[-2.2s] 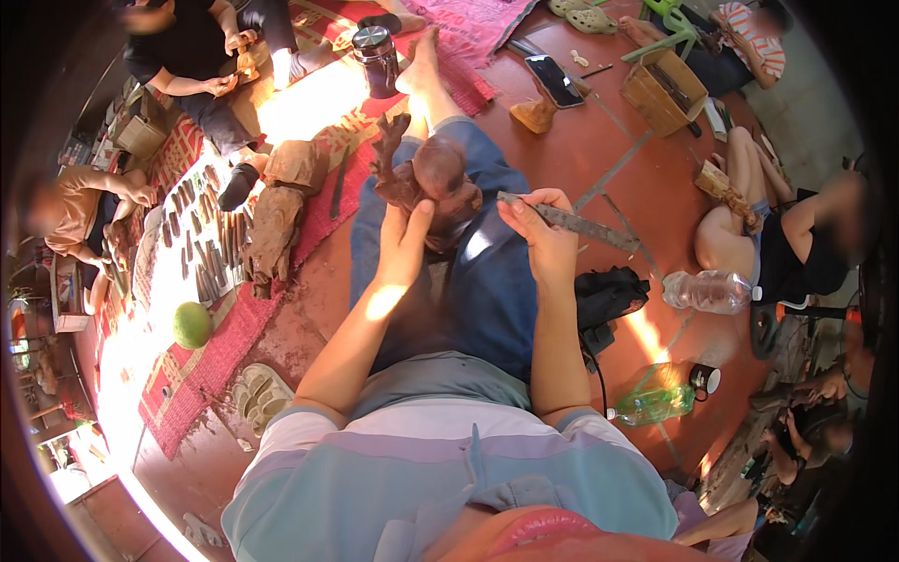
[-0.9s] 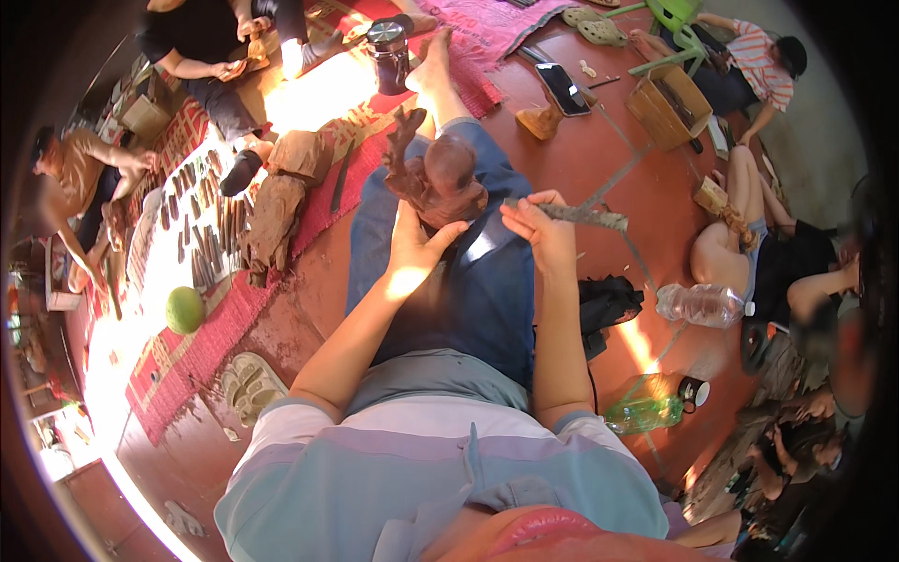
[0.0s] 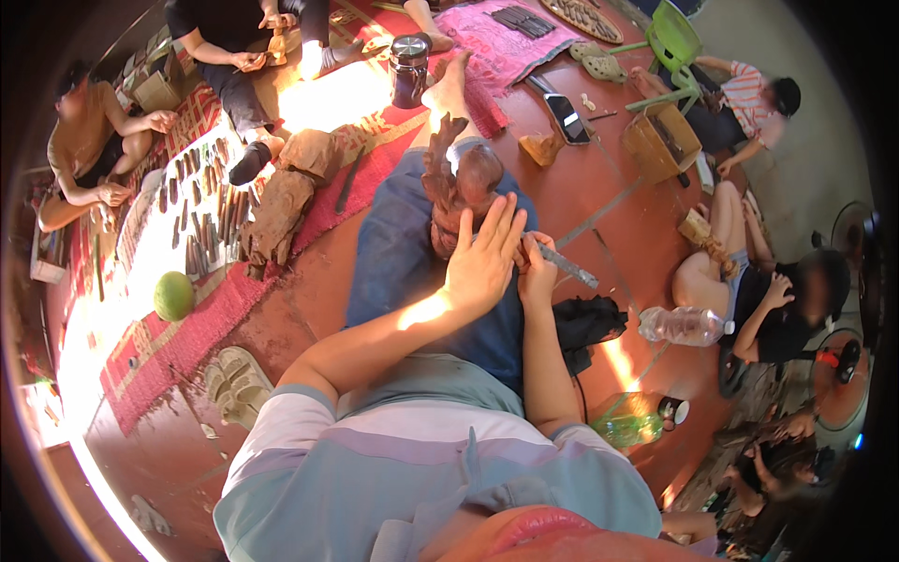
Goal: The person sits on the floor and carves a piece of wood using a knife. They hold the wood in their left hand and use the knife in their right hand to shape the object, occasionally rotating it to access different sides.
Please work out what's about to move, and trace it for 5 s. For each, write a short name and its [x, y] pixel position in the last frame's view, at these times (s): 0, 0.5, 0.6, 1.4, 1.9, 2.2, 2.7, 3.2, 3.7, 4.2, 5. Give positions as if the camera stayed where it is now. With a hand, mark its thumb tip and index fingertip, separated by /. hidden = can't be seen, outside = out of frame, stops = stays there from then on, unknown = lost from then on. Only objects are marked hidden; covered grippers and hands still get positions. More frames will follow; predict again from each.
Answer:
flat steel carving knife: [559, 261] [550, 270] [545, 266] [494, 246] [491, 259] [465, 266] [462, 261] [477, 282] [477, 277] [478, 260] [488, 267]
left hand: [506, 262]/[518, 216] [394, 208]/[446, 221] [394, 197]/[455, 213] [404, 191]/[469, 206] [413, 198]/[459, 210] [393, 187]/[447, 191] [397, 183]/[450, 198] [397, 196]/[451, 215] [395, 193]/[455, 205] [406, 191]/[465, 201] [402, 192]/[463, 205]
right hand: [530, 237]/[532, 234] [529, 248]/[529, 229] [515, 246]/[527, 228] [467, 223]/[473, 218] [472, 242]/[469, 225] [461, 243]/[456, 232] [456, 238]/[454, 228] [467, 270]/[465, 259] [466, 256]/[466, 254] [465, 254]/[464, 249] [477, 257]/[473, 257]

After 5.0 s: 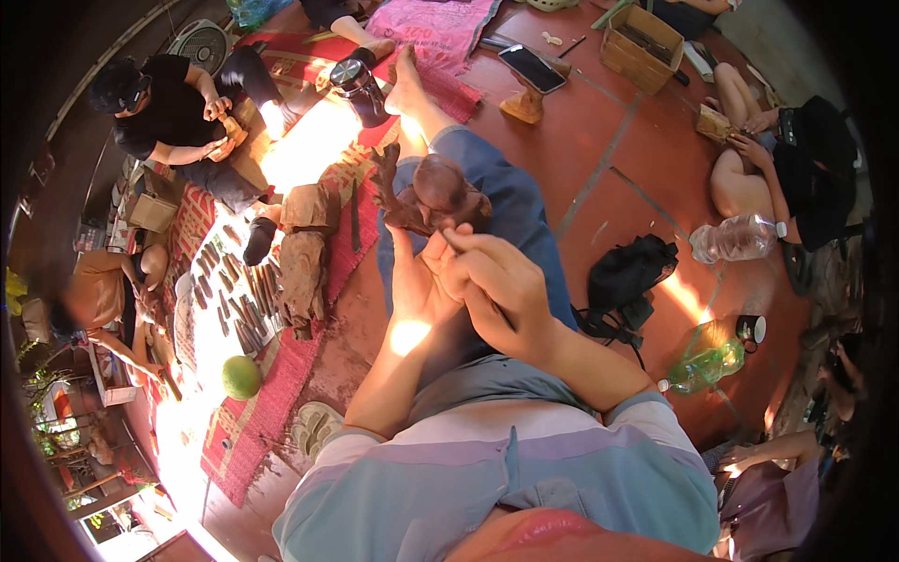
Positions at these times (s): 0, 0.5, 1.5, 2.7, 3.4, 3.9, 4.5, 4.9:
flat steel carving knife: [480, 282] [478, 277] [468, 273] [466, 269] [470, 291] [473, 288] [450, 277] [457, 279]
right hand: [466, 276]/[461, 279] [467, 268]/[465, 270] [461, 268]/[454, 266] [448, 261]/[449, 258] [453, 274]/[452, 273] [456, 276]/[456, 269] [441, 268]/[444, 264] [442, 267]/[441, 255]

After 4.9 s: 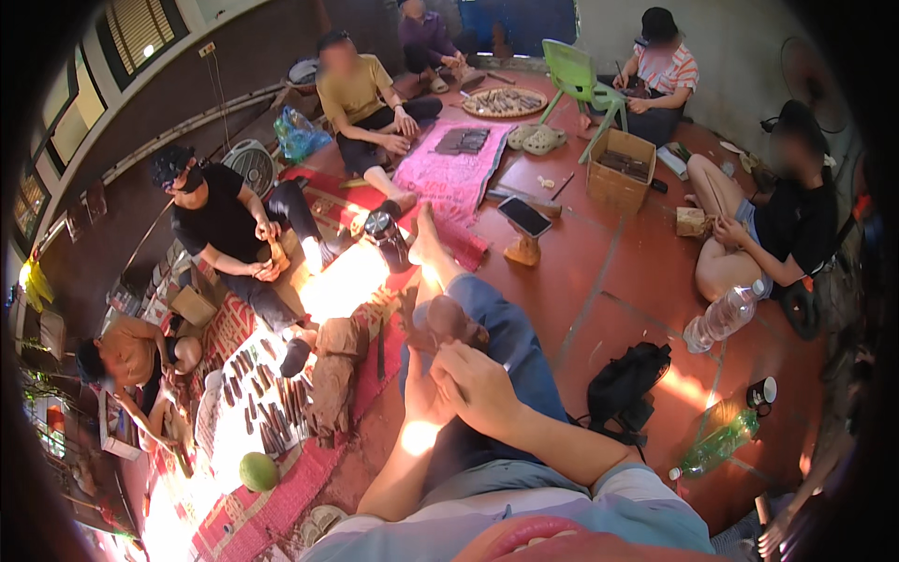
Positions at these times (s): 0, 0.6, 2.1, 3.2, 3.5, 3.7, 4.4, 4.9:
right hand: [444, 377]/[443, 367] [450, 383]/[448, 379] [459, 378]/[460, 382] [442, 374]/[443, 371] [444, 363]/[444, 363] [450, 373]/[449, 374] stops

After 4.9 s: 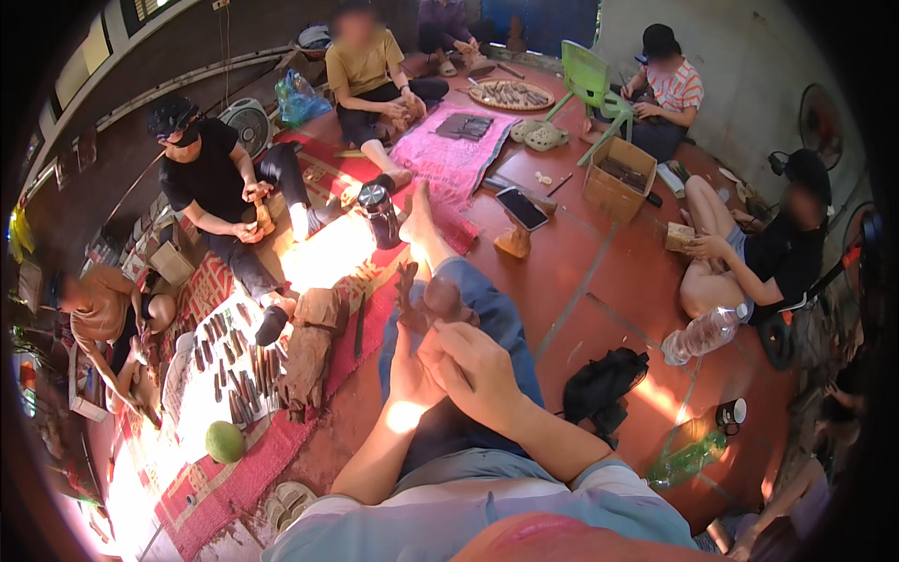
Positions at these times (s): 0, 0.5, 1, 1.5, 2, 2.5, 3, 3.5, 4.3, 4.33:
flat steel carving knife: [455, 365] [460, 360] [454, 360] [451, 358] [458, 358] [460, 355] [459, 366] [453, 356] [431, 366] [432, 360]
left hand: [394, 324]/[450, 312] [398, 325]/[447, 323] [393, 326]/[441, 323] [396, 326]/[443, 321] [397, 332]/[442, 329] [396, 324]/[447, 322] [391, 327]/[447, 317] [391, 323]/[447, 313] [377, 319]/[412, 323] [378, 319]/[412, 323]
right hand: [447, 357]/[443, 353] [448, 351]/[447, 350] [444, 344]/[438, 340] [447, 348]/[440, 347] [443, 346]/[442, 345] [447, 347]/[444, 348] [446, 353]/[444, 352] [442, 345]/[441, 347] [418, 365]/[424, 351] [417, 364]/[422, 349]

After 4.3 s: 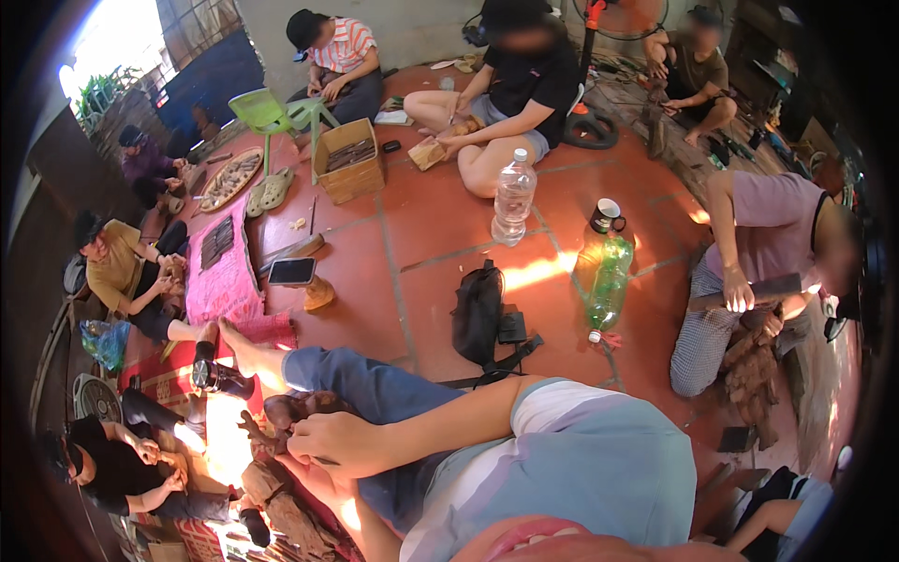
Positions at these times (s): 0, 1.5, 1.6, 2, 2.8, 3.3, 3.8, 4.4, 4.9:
carved brown wooden figurine: [294, 416] [312, 413] [314, 412] [315, 410] [310, 402] [309, 402] [311, 396] [305, 407] [307, 397]
flat steel carving knife: [319, 459] [152, 252] [161, 240] [172, 245] [278, 400] [275, 399] [313, 418] [333, 449] [326, 448]
left hand: [273, 465]/[289, 446] [293, 457]/[297, 432] [289, 458]/[291, 435] [286, 454]/[289, 435] [291, 450]/[298, 431] [293, 448]/[307, 423] [294, 455]/[306, 424] [285, 457]/[307, 426] [281, 450]/[302, 422]
right hand: [315, 472]/[305, 461] [151, 244]/[151, 236] [150, 238]/[151, 229] [170, 240]/[169, 226] [279, 393]/[257, 364] [279, 390]/[266, 389] [313, 420]/[300, 418] [318, 454]/[306, 451] [310, 447]/[298, 447]

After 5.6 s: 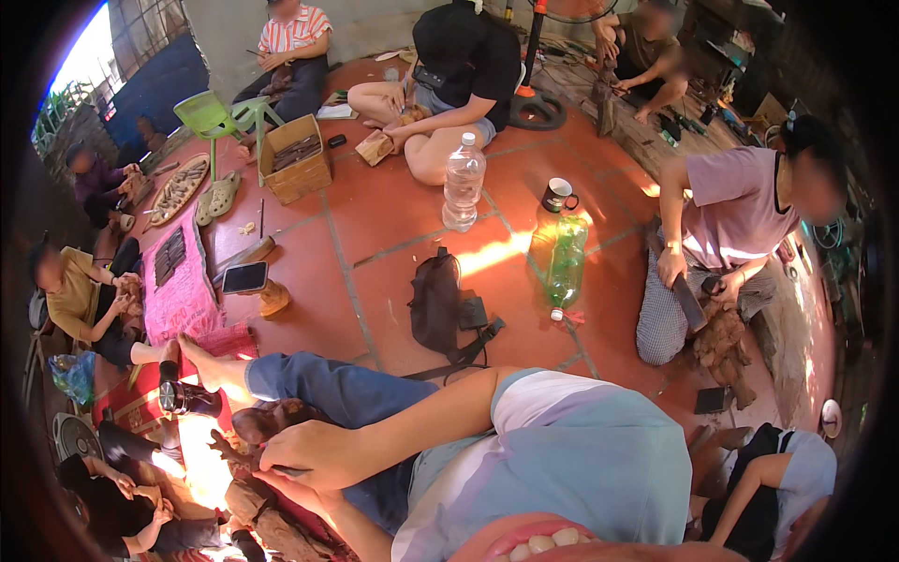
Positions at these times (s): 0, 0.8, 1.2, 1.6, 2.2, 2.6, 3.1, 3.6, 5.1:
carved brown wooden figurine: [264, 426] [272, 426] [289, 427] [289, 427] [289, 427] [289, 427] [296, 425] [301, 424] [297, 436]
flat steel carving knife: [281, 469] [287, 469] [327, 413] [272, 423] [199, 433] [247, 396] [269, 323] [160, 261] [197, 309]
left hand: [249, 473]/[255, 449] [256, 476]/[265, 451] [325, 452]/[320, 446] [295, 460]/[288, 450] [247, 430]/[230, 427] [298, 430]/[292, 434] [265, 408]/[219, 398] [261, 408]/[237, 394] [241, 431]/[212, 420]
right hand: [286, 476]/[272, 469] [286, 471]/[268, 463] [319, 433]/[309, 435] [126, 283]/[123, 262] [168, 281]/[166, 269] [282, 426]/[295, 425] [252, 325]/[247, 334] [147, 281]/[149, 293] [186, 299]/[179, 311]

